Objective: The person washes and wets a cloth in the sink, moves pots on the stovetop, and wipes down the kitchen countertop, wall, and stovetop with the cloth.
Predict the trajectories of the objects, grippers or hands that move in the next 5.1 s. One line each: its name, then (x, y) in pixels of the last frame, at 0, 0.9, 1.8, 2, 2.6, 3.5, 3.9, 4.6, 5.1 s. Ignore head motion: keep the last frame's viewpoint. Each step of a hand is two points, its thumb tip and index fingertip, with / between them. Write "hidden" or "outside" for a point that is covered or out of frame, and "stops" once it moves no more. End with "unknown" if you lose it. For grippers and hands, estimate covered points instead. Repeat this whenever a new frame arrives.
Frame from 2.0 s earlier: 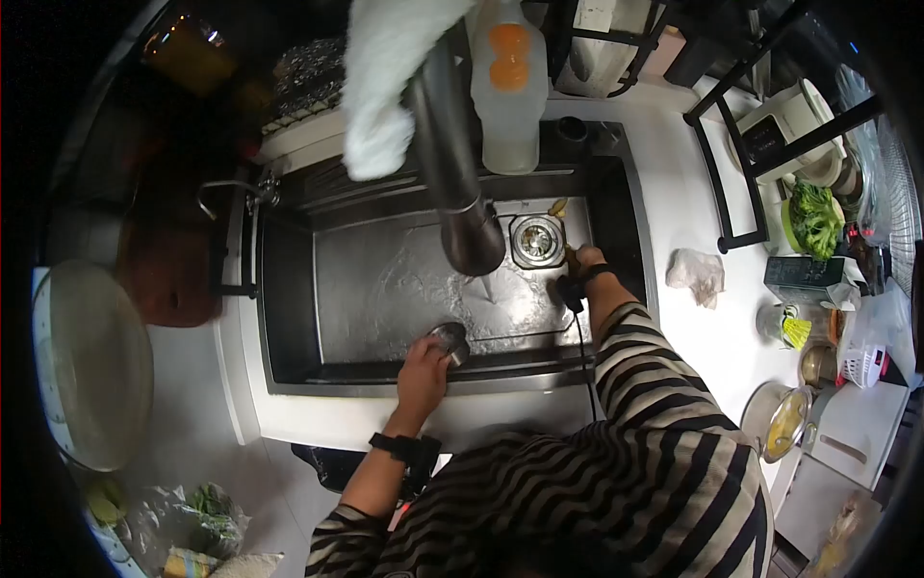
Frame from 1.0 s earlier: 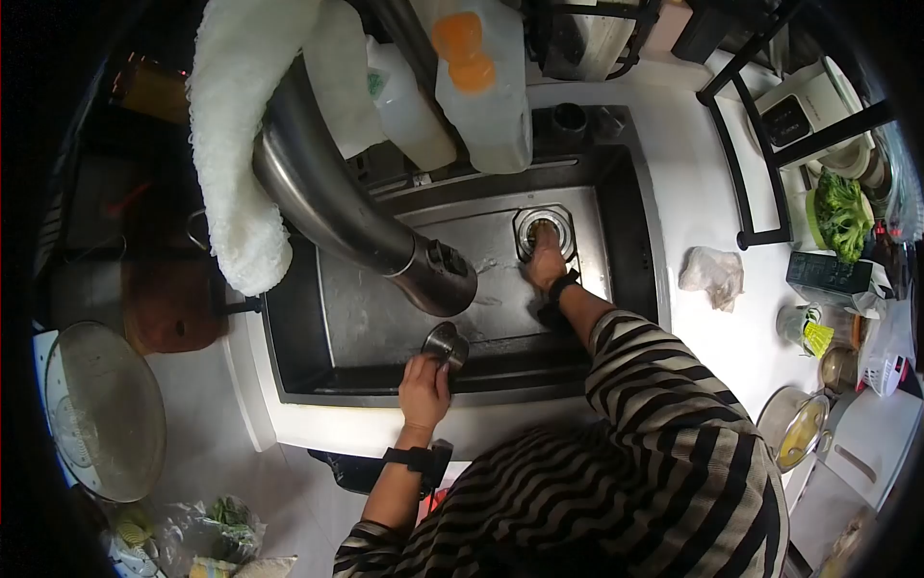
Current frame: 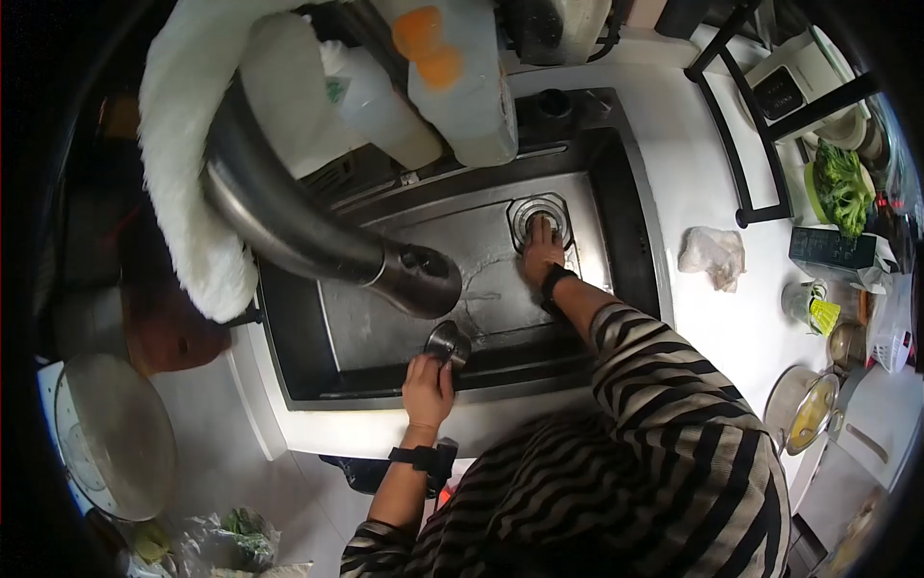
perforated steel drain cup: (448, 344) (443, 346) (352, 386) (297, 422) (295, 469) (380, 371) stops
shallow steel sink strainer: (540, 223) (541, 221) (484, 327) (414, 405) (396, 451) (520, 239) (574, 240) (518, 274) (549, 244)
left hand: (447, 366)/(442, 365) (443, 366)/(439, 362) (344, 399)/(350, 395) (294, 436)/(303, 428) (293, 480)/(303, 475) (394, 394)/(388, 391) unknown
right hand: (527, 244)/(532, 224) (539, 242)/(542, 243) (497, 395)/(480, 397) (426, 466)/(413, 470) (396, 486)/(399, 484) (524, 244)/(518, 244) (570, 248)/(569, 250) (503, 293)/(499, 287) (545, 235)/(544, 243)

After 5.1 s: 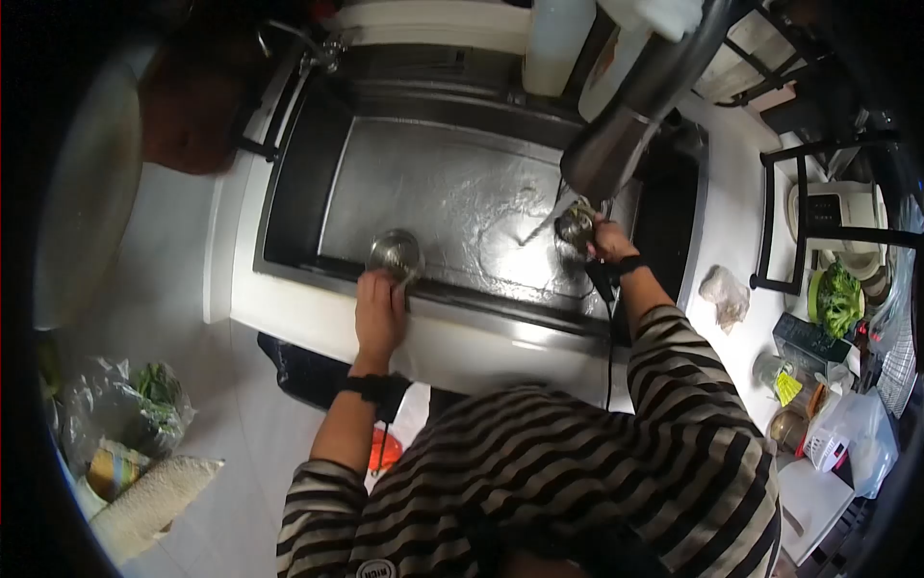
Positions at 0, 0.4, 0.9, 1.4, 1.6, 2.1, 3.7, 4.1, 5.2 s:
perforated steel drain cup: (396, 256) (437, 258) (440, 261) (437, 260) (437, 261) (436, 262) (439, 262) (487, 267) (509, 256)
shallow steel sink strainer: (575, 227) (553, 241) (536, 245) (537, 243) (538, 244) (532, 233) (567, 231) (540, 241) (507, 240)
left hand: (399, 285)/(393, 278) (432, 278)/(427, 272) (443, 283)/(435, 277) (439, 282)/(432, 277) (439, 281)/(432, 277) (438, 282)/(431, 278) (438, 282)/(432, 276) (486, 291)/(479, 284) (511, 280)/(502, 273)
right hand: (589, 214)/(582, 221) (568, 229)/(562, 234) (520, 230)/(540, 246) (537, 225)/(535, 231) (526, 232)/(540, 234) (531, 226)/(536, 232) (571, 233)/(576, 231) (561, 266)/(561, 259) (526, 276)/(526, 273)

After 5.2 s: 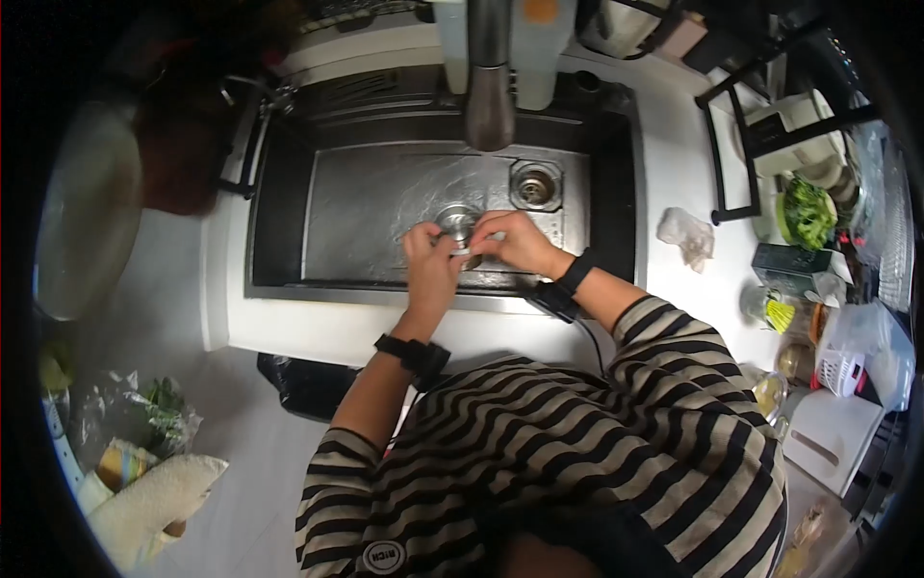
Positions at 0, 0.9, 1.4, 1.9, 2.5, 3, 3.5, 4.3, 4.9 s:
perforated steel drain cup: (458, 234) (522, 220) hidden hidden hidden hidden hidden hidden hidden
shallow steel sink strainer: (459, 225) (522, 216) (539, 186) stops
left hand: (464, 256)/(454, 250) (480, 259)/(472, 229) (456, 191)/(472, 203) (476, 184)/(497, 193) (483, 199)/(473, 193) (462, 232)/(459, 192) (452, 242)/(452, 204) (426, 267)/(451, 207) (423, 228)/(419, 221)
right hand: (475, 248)/(475, 245) (523, 215)/(529, 223) (477, 195)/(467, 198) (476, 199)/(475, 200) (490, 260)/(506, 227) (532, 239)/(530, 231) (556, 283)/(575, 254) (647, 296)/(610, 254) (577, 293)/(578, 283)

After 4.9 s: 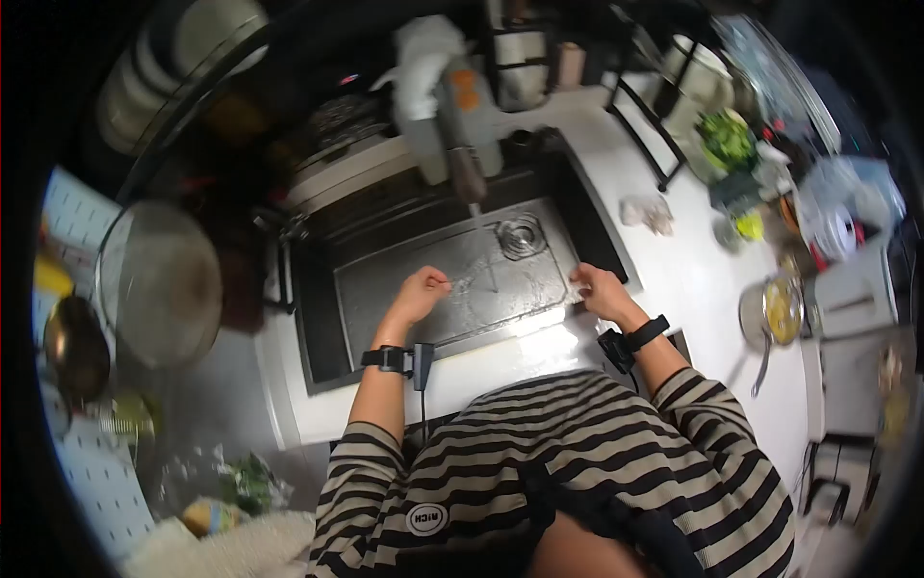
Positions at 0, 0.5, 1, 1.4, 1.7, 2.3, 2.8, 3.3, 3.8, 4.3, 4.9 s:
small white cleaning cloth: (647, 212) (647, 212) (595, 216) (485, 252) (486, 251) (497, 268) (489, 261) (487, 252) (497, 260) (506, 258) (504, 276)
left hand: (447, 284)/(443, 282) (429, 200)/(434, 208) (454, 251)/(463, 260) (458, 231)/(477, 231) (473, 236)/(492, 234) (484, 238)/(499, 253) (407, 193)/(435, 209) (454, 222)/(465, 254) (494, 244)/(506, 246) (514, 245)/(518, 250) (516, 286)/(509, 287)
right hand: (578, 285)/(576, 279) (643, 293)/(650, 282) (597, 208)/(601, 205) (498, 224)/(496, 238) (473, 246)/(475, 230) (483, 234)/(492, 235) (486, 260)/(483, 252) (497, 259)/(481, 252) (494, 243)/(490, 236) (490, 217)/(487, 229) (495, 257)/(500, 264)

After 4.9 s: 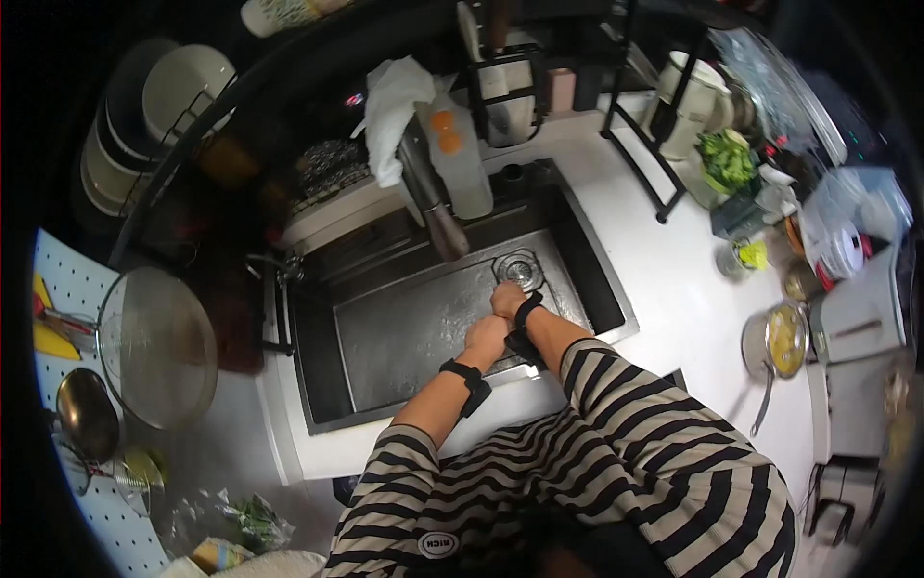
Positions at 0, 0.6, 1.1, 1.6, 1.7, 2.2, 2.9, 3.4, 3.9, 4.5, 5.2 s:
small white cleaning cloth: (500, 316) (545, 372) outside outside outside hidden hidden hidden hidden hidden hidden
left hand: (509, 331)/(503, 331) (553, 377)/(554, 366) outside outside outside unknown
right hand: (490, 297)/(495, 303) (579, 444)/(602, 400) outside outside unknown

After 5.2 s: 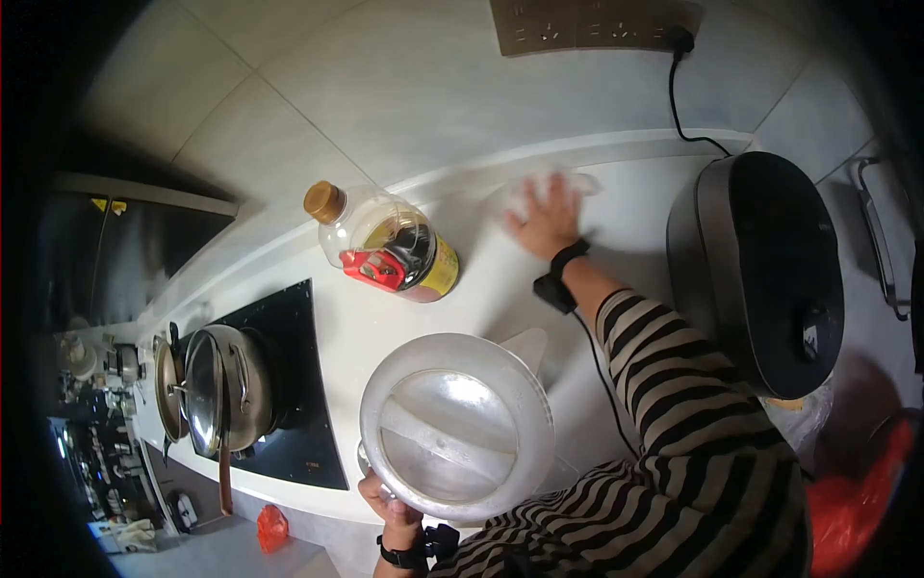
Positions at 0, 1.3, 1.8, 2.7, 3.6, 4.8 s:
small white cleaning cloth: (546, 202) (664, 431) (498, 292) (390, 321) (304, 267) (392, 260)
clear plastic water pitcher: (459, 422) (601, 245) (590, 241) stops
soy sauce bottle with red handle: (390, 249) (390, 249) (382, 254) (240, 354) (248, 387) (242, 386)
left hand: (390, 502)/(392, 478) (572, 277)/(558, 322) (361, 246)/(342, 247) (196, 394)/(199, 375) (207, 431)/(203, 399) (200, 430)/(199, 402)
right hand: (511, 214)/(530, 180) (619, 445)/(648, 414) (478, 316)/(489, 277) (389, 351)/(373, 323) (308, 274)/(298, 264) (377, 285)/(382, 253)

